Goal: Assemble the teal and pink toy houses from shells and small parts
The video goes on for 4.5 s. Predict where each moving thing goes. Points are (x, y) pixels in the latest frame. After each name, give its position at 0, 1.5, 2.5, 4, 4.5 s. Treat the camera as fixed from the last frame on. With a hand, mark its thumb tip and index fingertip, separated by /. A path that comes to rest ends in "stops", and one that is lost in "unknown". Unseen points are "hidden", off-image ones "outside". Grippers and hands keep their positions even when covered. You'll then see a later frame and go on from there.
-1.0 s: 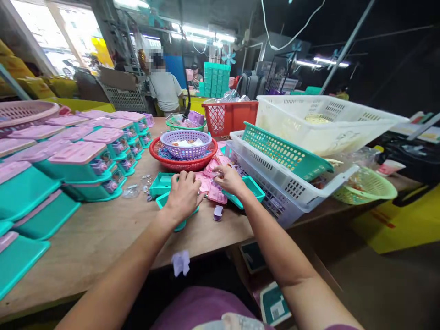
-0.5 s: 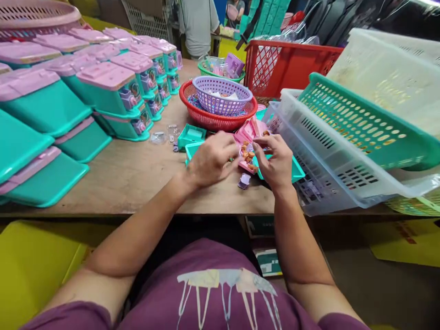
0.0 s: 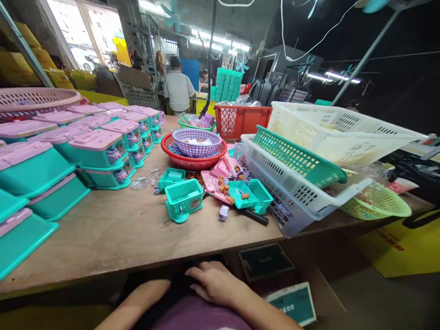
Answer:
teal toy house shell: (184, 199) (174, 200) stops
small lavender plastic part: (223, 213) (223, 213) (196, 220) (197, 226) (203, 223)
left hand: (174, 279)/(182, 276) (179, 220)/(171, 215) (186, 227)/(187, 222) (182, 234)/(188, 226) (193, 220)/(193, 227)
right hand: (191, 293)/(187, 279) (210, 213)/(203, 206) (195, 222)/(193, 206) (201, 227)/(195, 213) (204, 227)/(200, 214)

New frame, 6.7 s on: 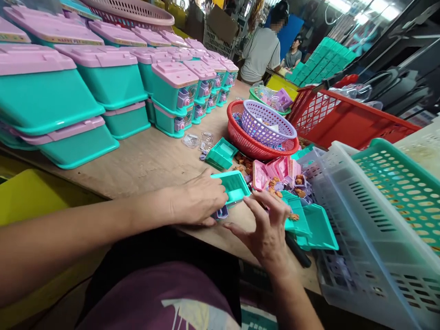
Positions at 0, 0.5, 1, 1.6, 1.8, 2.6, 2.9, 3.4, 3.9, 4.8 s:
teal toy house shell: (230, 189) (228, 189) (228, 188) (226, 188) (227, 186) (225, 187) (223, 201) (223, 213) (225, 205) (224, 196)
small lavender plastic part: (221, 212) (220, 215) (219, 212) (218, 211) (218, 209) (217, 207) (221, 224) (218, 225) (215, 226) (216, 213)
left hand: (215, 223)/(220, 205) (222, 220)/(211, 210) (218, 218)/(208, 207) (220, 217)/(207, 205) (219, 214)/(206, 205) unknown
right hand: (228, 220)/(239, 200) (226, 215)/(225, 201) (223, 215)/(224, 202) (218, 217)/(224, 205) (218, 214)/(224, 206) (218, 214)/(222, 201) (222, 225)/(225, 207) (221, 241)/(224, 221) (212, 231)/(217, 211) (216, 219)/(216, 204)

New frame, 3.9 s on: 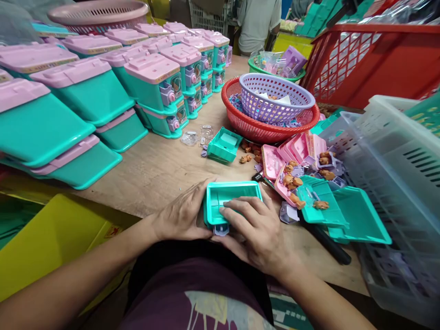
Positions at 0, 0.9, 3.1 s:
teal toy house shell: (232, 204) (230, 193) (230, 181)
small lavender plastic part: (221, 229) (222, 213) hidden
left hand: (217, 231)/(218, 180) (222, 223)/(216, 179) (267, 115)/(250, 120)
right hand: (219, 235)/(222, 213) (221, 221)/(221, 204) (283, 120)/(275, 123)

